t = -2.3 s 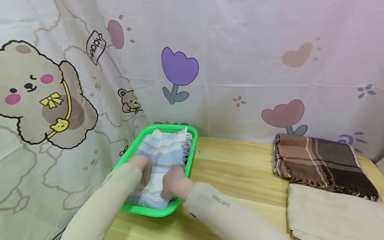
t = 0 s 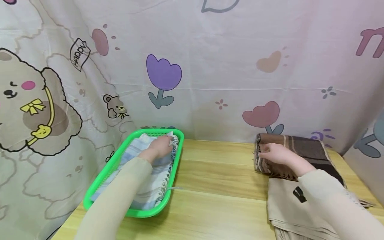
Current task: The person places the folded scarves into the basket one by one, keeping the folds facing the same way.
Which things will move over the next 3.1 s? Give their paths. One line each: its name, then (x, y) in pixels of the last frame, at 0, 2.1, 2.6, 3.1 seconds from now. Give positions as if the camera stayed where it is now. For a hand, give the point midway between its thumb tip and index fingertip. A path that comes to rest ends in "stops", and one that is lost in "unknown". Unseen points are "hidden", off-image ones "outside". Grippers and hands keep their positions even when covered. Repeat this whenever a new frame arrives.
brown plaid scarf: (295, 152) (294, 157) (292, 156) (288, 156)
left hand: (168, 143) (256, 167) (263, 168) (257, 158)

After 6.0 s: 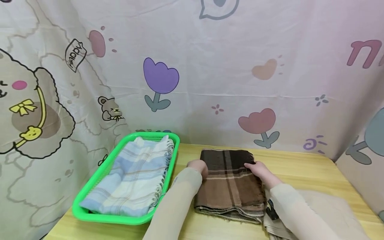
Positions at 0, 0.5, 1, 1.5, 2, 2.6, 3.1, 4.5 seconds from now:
brown plaid scarf: (229, 183) (228, 182) (229, 174) (230, 168) (228, 164) (222, 158) (206, 153) (133, 163)
right hand: (247, 165) (245, 168) (244, 163) (246, 157) (243, 153) (239, 145) (223, 140) (153, 147)

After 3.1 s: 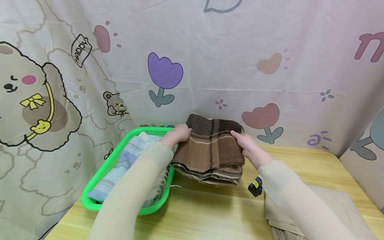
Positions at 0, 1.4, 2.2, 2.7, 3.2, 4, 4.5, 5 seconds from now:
brown plaid scarf: (209, 147) (140, 157) (136, 164) (138, 164) stops
left hand: (185, 132) (117, 141) (115, 147) (124, 154) (133, 168) (146, 142) (164, 140) (186, 138)
right hand: (227, 135) (157, 142) (158, 151) (148, 154) (139, 179) (161, 156) (199, 147) (225, 149)

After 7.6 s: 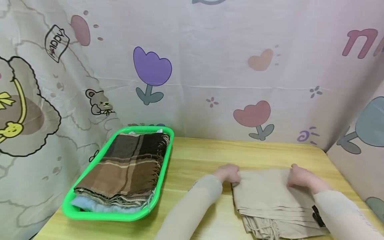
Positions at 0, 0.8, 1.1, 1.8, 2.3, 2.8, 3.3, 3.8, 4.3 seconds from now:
beige fringed scarf: (277, 198) (249, 186) (249, 187) (242, 190) (241, 188) (238, 188) stops
left hand: (234, 181) (215, 168) (214, 167) (208, 182) (214, 168) (212, 172) (206, 181) (209, 174) (213, 173)
right hand: (288, 175) (276, 184) (282, 194) (268, 172) (278, 183) (264, 192) (254, 178) (260, 177) (247, 176)

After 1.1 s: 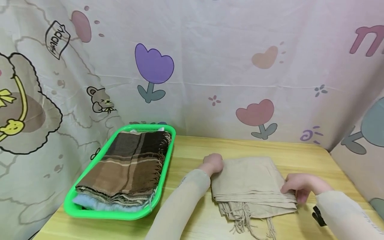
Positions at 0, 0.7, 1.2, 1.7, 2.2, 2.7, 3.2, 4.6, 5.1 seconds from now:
beige fringed scarf: (252, 187) (244, 190) (244, 188) (241, 189) (238, 189) (238, 189) (238, 188) (235, 172) (225, 165)
left hand: (215, 166) (209, 181) (216, 167) (214, 171) (208, 181) (211, 173) (215, 173) (209, 155) (199, 147)
right hand: (285, 194) (270, 172) (281, 183) (267, 192) (257, 178) (263, 177) (249, 175) (243, 157) (233, 150)

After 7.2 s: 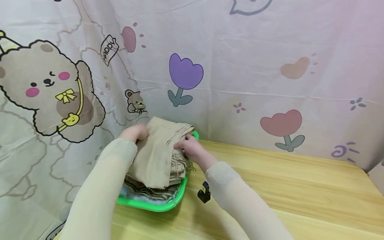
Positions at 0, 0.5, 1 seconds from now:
beige fringed scarf: (160, 152) (154, 161) (155, 161)
right hand: (176, 140) (168, 154) (161, 170)

